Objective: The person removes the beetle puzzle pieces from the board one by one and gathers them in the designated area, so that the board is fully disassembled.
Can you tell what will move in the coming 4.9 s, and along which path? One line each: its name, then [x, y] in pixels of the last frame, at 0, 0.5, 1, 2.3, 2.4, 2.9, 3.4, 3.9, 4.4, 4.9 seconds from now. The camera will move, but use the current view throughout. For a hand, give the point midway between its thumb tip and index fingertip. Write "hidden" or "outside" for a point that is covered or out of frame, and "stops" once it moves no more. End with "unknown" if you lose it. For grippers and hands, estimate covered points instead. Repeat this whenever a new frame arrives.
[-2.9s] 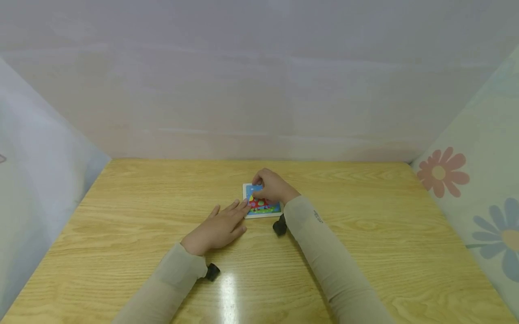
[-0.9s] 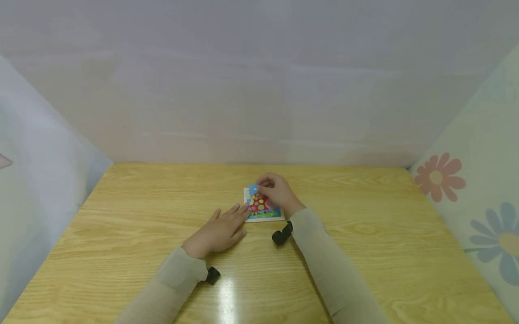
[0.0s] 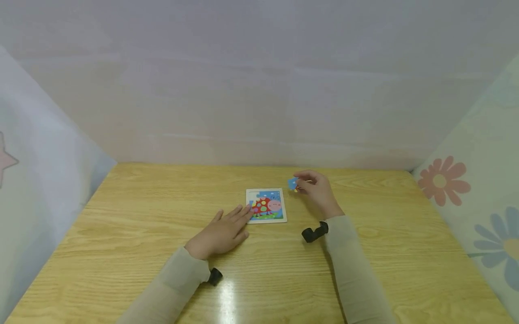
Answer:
blue corner puzzle piece with red and yellow patch: [294, 184] [310, 185] [311, 185] hidden hidden [310, 186] stops
right hand: [290, 178] [305, 180] [308, 180] [299, 182] [295, 183] [274, 189] [259, 194] stops

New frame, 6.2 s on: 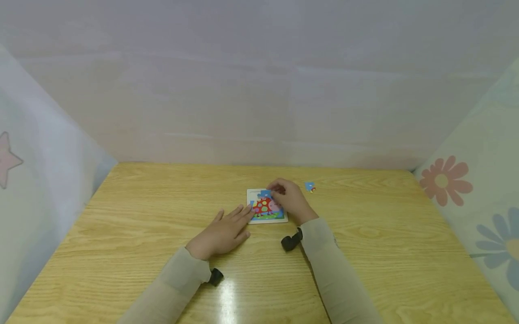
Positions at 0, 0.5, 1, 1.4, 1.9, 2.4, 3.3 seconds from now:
blue sky edge puzzle piece: [265, 193] [272, 188] [286, 186] [303, 182] [319, 181] [326, 183] [325, 185]
right hand: [262, 191] [269, 187] [283, 184] [301, 179] [318, 177] [324, 180] [324, 181]

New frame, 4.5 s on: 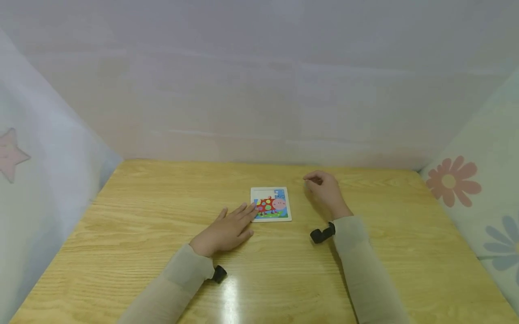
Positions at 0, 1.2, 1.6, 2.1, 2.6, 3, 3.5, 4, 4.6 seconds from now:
blue corner puzzle piece with antennae: [280, 193] [280, 193] [279, 193] [279, 193] [279, 192] [280, 191] [284, 188] [296, 183] [318, 178]

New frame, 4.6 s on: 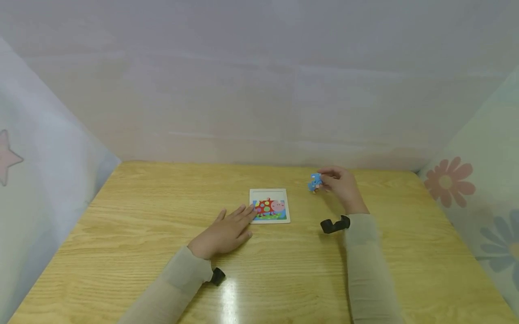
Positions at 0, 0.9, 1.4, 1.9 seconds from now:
blue corner puzzle piece with antennae: [317, 179] [341, 183] [342, 187] hidden
right hand: [313, 174] [337, 178] [339, 182] unknown

